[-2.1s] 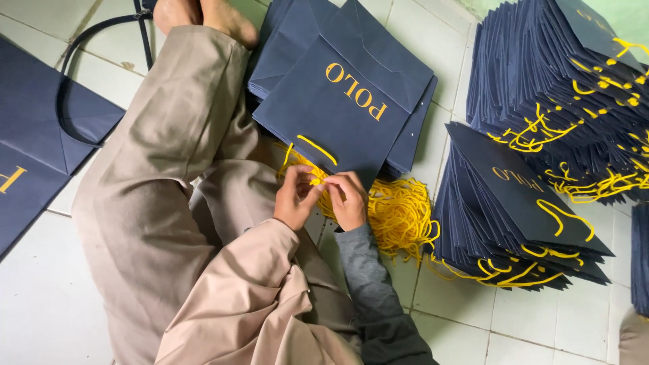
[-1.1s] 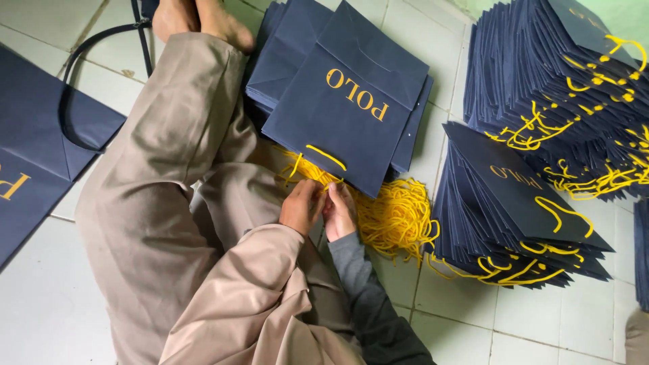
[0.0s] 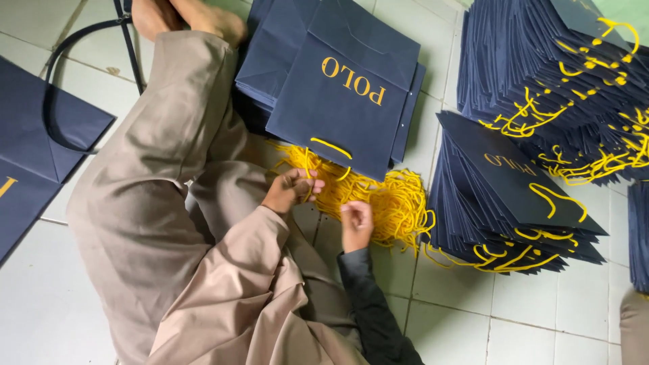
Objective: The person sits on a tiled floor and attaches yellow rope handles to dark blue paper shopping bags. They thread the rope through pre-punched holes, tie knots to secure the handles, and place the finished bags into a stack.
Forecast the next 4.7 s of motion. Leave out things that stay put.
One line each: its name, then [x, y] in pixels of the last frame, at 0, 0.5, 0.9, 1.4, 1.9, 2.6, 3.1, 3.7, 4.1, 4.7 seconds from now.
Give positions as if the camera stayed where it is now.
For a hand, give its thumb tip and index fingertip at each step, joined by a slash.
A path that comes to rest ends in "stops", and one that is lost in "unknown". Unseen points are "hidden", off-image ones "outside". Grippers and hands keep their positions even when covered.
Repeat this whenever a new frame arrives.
yellow rope handle: [332, 146] [331, 147] [333, 148] [331, 156] [327, 158] [335, 156] [340, 157] [344, 158] [342, 155] [344, 151]
left hand: [311, 183]/[315, 175] [310, 178]/[310, 172] [297, 169]/[295, 165] [293, 167]/[292, 166] [292, 168]/[291, 166] [283, 163]/[283, 162] [288, 165]/[289, 164] [303, 173]/[301, 170] [310, 182]/[305, 174] [309, 187]/[307, 185]
right hand: [341, 206]/[351, 202] [304, 196]/[301, 192] [302, 163]/[297, 158] [300, 163]/[298, 156] [300, 164]/[298, 159] [300, 165]/[299, 164] [308, 164]/[297, 157] [314, 159]/[314, 162] [317, 169]/[315, 175] [326, 160]/[323, 168]

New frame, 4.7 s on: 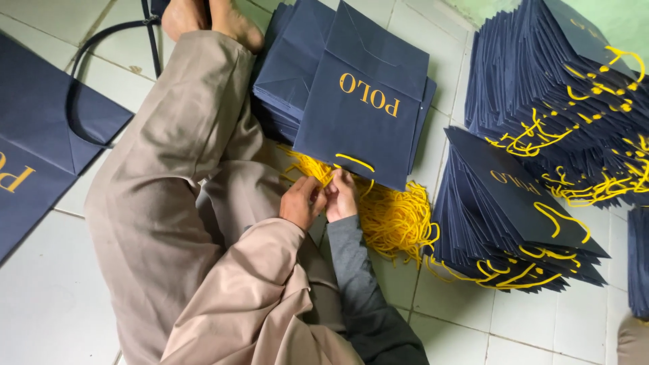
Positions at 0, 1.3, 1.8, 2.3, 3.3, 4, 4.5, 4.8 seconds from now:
dark blue POLO paper bag: [362, 98] [363, 108] [360, 114] [362, 116] [375, 113] stops
yellow rope handle: [356, 160] [353, 141] [371, 134] [369, 147] hidden hidden hidden hidden
left hand: [322, 192]/[319, 190] [324, 189]/[324, 169] [328, 192]/[338, 173] [362, 202]/[351, 193] [295, 168]/[293, 157] [308, 180]/[304, 174] [326, 194]/[326, 191] [341, 205]/[346, 199]
right hand: [338, 168]/[335, 175] [350, 177]/[352, 165] [379, 160]/[377, 150] [294, 166]/[299, 120] [359, 206]/[369, 201] [345, 208]/[347, 202] [377, 223]/[383, 221] [383, 220]/[386, 216]

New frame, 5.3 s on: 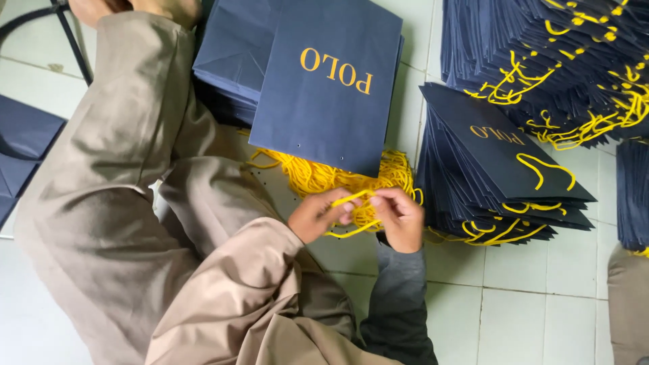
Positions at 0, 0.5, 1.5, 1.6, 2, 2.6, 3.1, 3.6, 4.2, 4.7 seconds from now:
dark blue POLO paper bag: [328, 81] [328, 81] [327, 78] [321, 82] [313, 99] [304, 105] [303, 106] [310, 106] stops
yellow rope handle: [365, 195] [323, 196] [336, 191] [335, 175] [310, 169] [295, 177] [306, 193] [315, 169] [306, 166] [299, 163]
left hand: [351, 206]/[358, 208] [299, 193]/[295, 187] [300, 150]/[298, 155] [295, 156]/[293, 159] [290, 177]/[286, 166] [293, 176]/[289, 163] [289, 181]/[290, 169] [285, 165]/[289, 170] [288, 163]/[290, 169] [287, 164]/[290, 166]
right hand: [372, 200]/[373, 195] [336, 205]/[341, 188] [332, 175]/[333, 168] [325, 168]/[326, 160] [296, 168]/[293, 162] [292, 167]/[287, 166] [288, 158]/[295, 161] [300, 186]/[297, 143] [299, 172]/[287, 158] [293, 171]/[296, 134]

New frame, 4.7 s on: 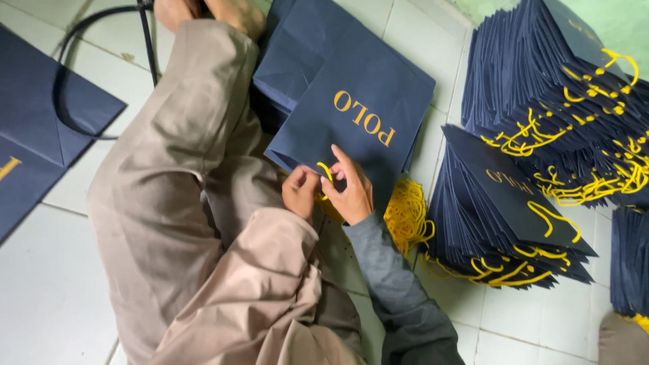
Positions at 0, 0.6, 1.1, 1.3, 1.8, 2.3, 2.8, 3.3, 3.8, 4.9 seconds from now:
dark blue POLO paper bag: [352, 122] [345, 116] [351, 105] [350, 107] [348, 111] stops
yellow rope handle: [329, 173] [343, 164] [328, 123] [326, 144] [340, 163] [343, 145] [340, 147] [342, 141] [340, 134] [329, 140]
left hand: [315, 173]/[319, 175] [282, 161]/[282, 160] [310, 181]/[312, 179] [295, 169]/[292, 168] [327, 180]/[323, 180] stops
right hand: [324, 179]/[334, 146] [383, 185]/[387, 164] [337, 167]/[343, 151] [344, 187]/[351, 156] [389, 191]/[392, 190] [338, 178]/[345, 167] [341, 177]/[339, 157] [342, 177]/[345, 148] [340, 173]/[340, 143] [336, 176]/[333, 168]

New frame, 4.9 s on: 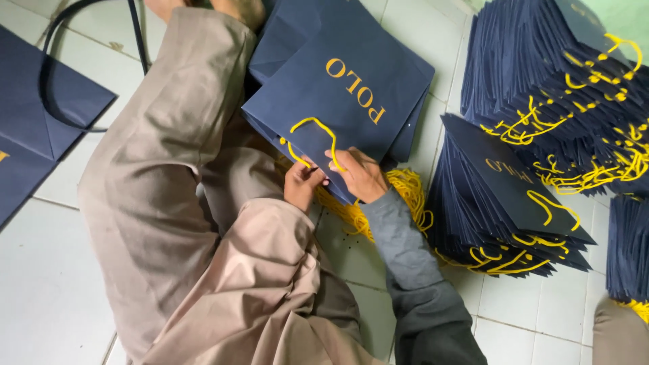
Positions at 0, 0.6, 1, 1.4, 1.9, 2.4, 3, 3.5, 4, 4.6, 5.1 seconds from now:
dark blue POLO paper bag: [341, 100] [340, 97] [344, 97] [350, 86] stops
yellow rope handle: [324, 128] [341, 129] [343, 130] [345, 113] [332, 130] [337, 128] [328, 124] stops
left hand: [325, 168]/[319, 166] [326, 169]/[326, 158] [326, 170]/[325, 160] [329, 184]/[332, 176] [319, 196]/[322, 189] [319, 181]/[324, 188] [322, 176]/[319, 173] stops
right hand: [331, 165]/[329, 158] [331, 184]/[359, 146] [338, 178]/[371, 147] [356, 160]/[360, 160] [334, 195]/[334, 181] [322, 201]/[321, 196] [329, 167]/[327, 164] [325, 169]/[326, 164] [332, 170]/[331, 168] [328, 177]/[328, 173] [323, 175]/[325, 169]

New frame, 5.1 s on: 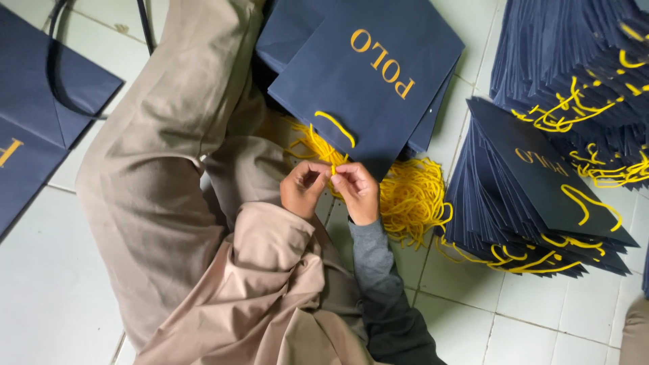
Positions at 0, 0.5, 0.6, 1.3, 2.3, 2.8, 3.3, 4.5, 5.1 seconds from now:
left hand: [331, 173]/[327, 171] [322, 167]/[326, 170] [323, 168]/[326, 170] [335, 176]/[334, 176] [340, 184]/[337, 178] stops
right hand: [334, 176]/[336, 168] [339, 175]/[333, 171] [342, 175]/[333, 168] [350, 170]/[348, 171] [351, 174]/[346, 174] [351, 176]/[346, 175] [345, 181]/[340, 176] [342, 186]/[345, 184] [349, 178]/[349, 176]

